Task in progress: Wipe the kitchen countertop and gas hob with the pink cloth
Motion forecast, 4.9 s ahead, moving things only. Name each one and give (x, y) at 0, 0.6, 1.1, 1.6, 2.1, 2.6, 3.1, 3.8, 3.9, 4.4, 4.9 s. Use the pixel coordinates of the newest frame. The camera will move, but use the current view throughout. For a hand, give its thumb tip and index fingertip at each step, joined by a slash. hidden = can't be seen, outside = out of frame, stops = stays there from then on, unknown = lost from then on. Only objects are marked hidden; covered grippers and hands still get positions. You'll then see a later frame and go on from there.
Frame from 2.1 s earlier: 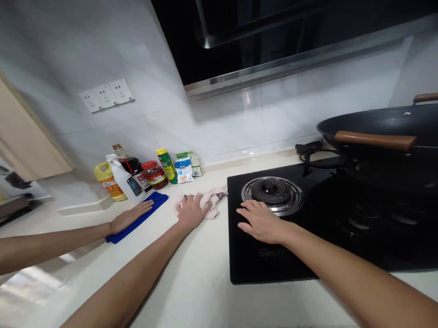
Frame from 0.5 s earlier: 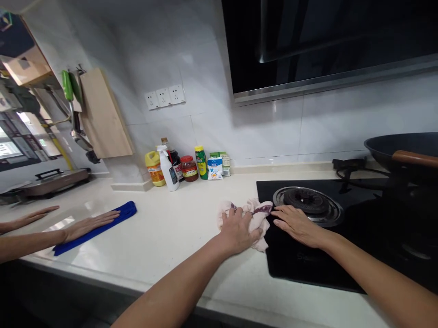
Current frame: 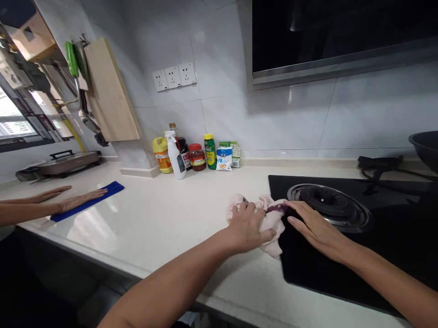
pink cloth with purple stripe: (266, 220) (277, 232) (278, 235) (279, 219) (293, 214) (292, 234) (302, 219) (310, 233) (310, 231) (309, 249) (307, 246)
left hand: (276, 234)/(267, 216) (288, 245)/(278, 221) (278, 215)/(271, 208) (272, 210)/(266, 203) (275, 213)/(271, 205) (276, 215)/(273, 208) (276, 215)/(274, 209) (281, 221)/(279, 216) (281, 221)/(279, 216) (285, 229)/(283, 223) (286, 231)/(285, 225)
right hand: (289, 222)/(280, 206) (286, 245)/(281, 234) (283, 248)/(274, 221) (288, 227)/(296, 227) (296, 223)/(292, 205) (292, 251)/(284, 230) (290, 226)/(295, 216) (300, 238)/(305, 228) (301, 236)/(301, 223) (302, 257)/(299, 240) (300, 252)/(298, 237)

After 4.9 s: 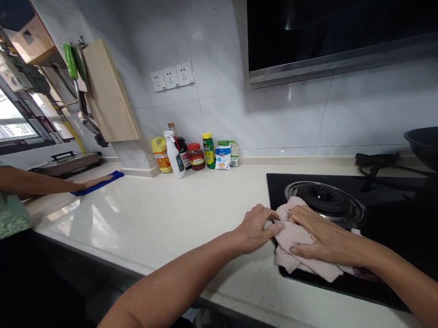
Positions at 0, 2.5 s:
pink cloth with purple stripe: (302, 241) (343, 238)
left hand: (282, 227)/(281, 222) (290, 251)/(279, 232)
right hand: (295, 248)/(294, 234) (338, 253)/(330, 241)

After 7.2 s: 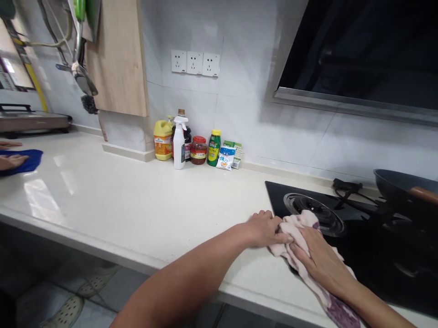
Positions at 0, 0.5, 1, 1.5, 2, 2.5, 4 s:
pink cloth with purple stripe: (308, 251) (298, 255) (302, 236) (301, 235) (294, 262) (301, 234) (284, 230)
left hand: (298, 243)/(284, 227) (296, 226)/(284, 220) (294, 229)/(285, 213) (294, 235)/(286, 217) (287, 205)/(283, 202) (289, 216)/(285, 208) (277, 229)/(273, 211)
right hand: (294, 245)/(291, 230) (282, 245)/(279, 231) (285, 220)/(284, 212) (282, 215)/(283, 207) (277, 259)/(263, 232) (283, 220)/(281, 211) (290, 218)/(287, 222)

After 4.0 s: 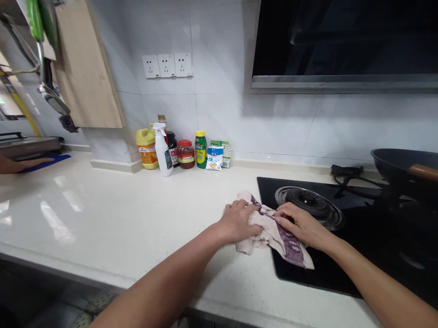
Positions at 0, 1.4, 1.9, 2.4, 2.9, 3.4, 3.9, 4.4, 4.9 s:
left hand: (262, 231)/(260, 211) (265, 237)/(262, 216) (265, 238)/(261, 213) (265, 238)/(261, 213) (267, 238)/(261, 216) (268, 239)/(261, 217) (268, 244)/(264, 221) (267, 247)/(265, 220) (271, 241)/(266, 218)

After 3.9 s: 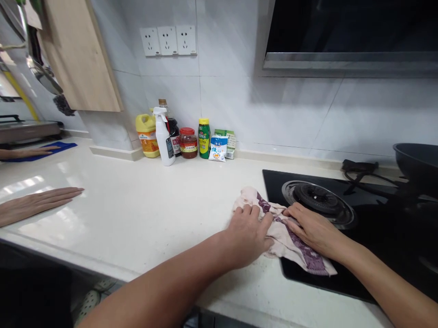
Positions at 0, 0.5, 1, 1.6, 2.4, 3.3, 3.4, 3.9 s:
pink cloth with purple stripe: (281, 232) (280, 233) (279, 231) (282, 231) (270, 184) (270, 232) (268, 234) (266, 192)
left hand: (274, 240)/(270, 216) (274, 244)/(272, 215) (278, 238)/(273, 213) (296, 263)/(278, 213) (278, 186)/(266, 174) (280, 254)/(273, 234) (279, 257)/(271, 238) (277, 198)/(271, 185)
right hand: (285, 220)/(283, 220) (285, 220)/(284, 220) (284, 218)/(284, 220) (286, 209)/(289, 214) (280, 212)/(281, 220) (284, 209)/(287, 219) (282, 210)/(285, 221) (280, 214)/(275, 202)

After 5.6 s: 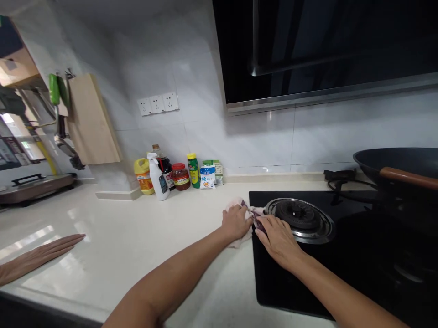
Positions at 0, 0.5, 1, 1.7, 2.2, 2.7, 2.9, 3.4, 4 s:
pink cloth with purple stripe: (244, 219) (234, 194) (214, 211) (211, 247) (221, 199) (209, 209) (189, 224) (178, 277) (228, 212)
left hand: (254, 218)/(250, 210) (238, 191)/(235, 189) (219, 209)/(217, 205) (216, 250)/(218, 238) (226, 197)/(222, 194) (212, 207)/(208, 205) (193, 222)/(191, 219) (180, 283)/(186, 270) (232, 211)/(228, 206)
right hand: (258, 230)/(256, 222) (258, 236)/(255, 230) (257, 237)/(255, 232) (248, 255)/(245, 242) (249, 252)/(245, 242) (251, 247)/(247, 242) (253, 248)/(248, 243) (251, 249)/(247, 245) (252, 243)/(248, 234)

